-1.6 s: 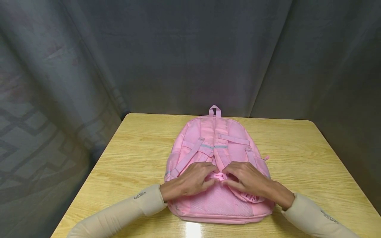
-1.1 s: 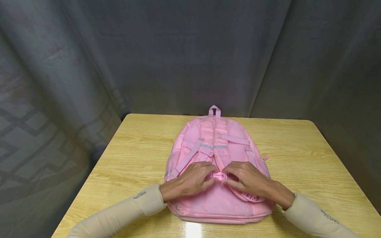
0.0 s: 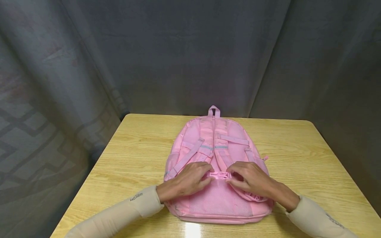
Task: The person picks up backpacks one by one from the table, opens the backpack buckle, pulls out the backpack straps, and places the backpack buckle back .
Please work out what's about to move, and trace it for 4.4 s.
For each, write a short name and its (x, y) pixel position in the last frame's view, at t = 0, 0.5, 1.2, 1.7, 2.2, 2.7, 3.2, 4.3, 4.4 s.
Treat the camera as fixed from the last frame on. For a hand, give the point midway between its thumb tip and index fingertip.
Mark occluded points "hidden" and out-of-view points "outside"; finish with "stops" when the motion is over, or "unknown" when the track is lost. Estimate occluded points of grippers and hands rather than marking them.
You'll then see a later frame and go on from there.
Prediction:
left hand: (217, 178) (216, 181) (217, 189) (219, 175) (224, 170) (225, 173) (227, 176) stops

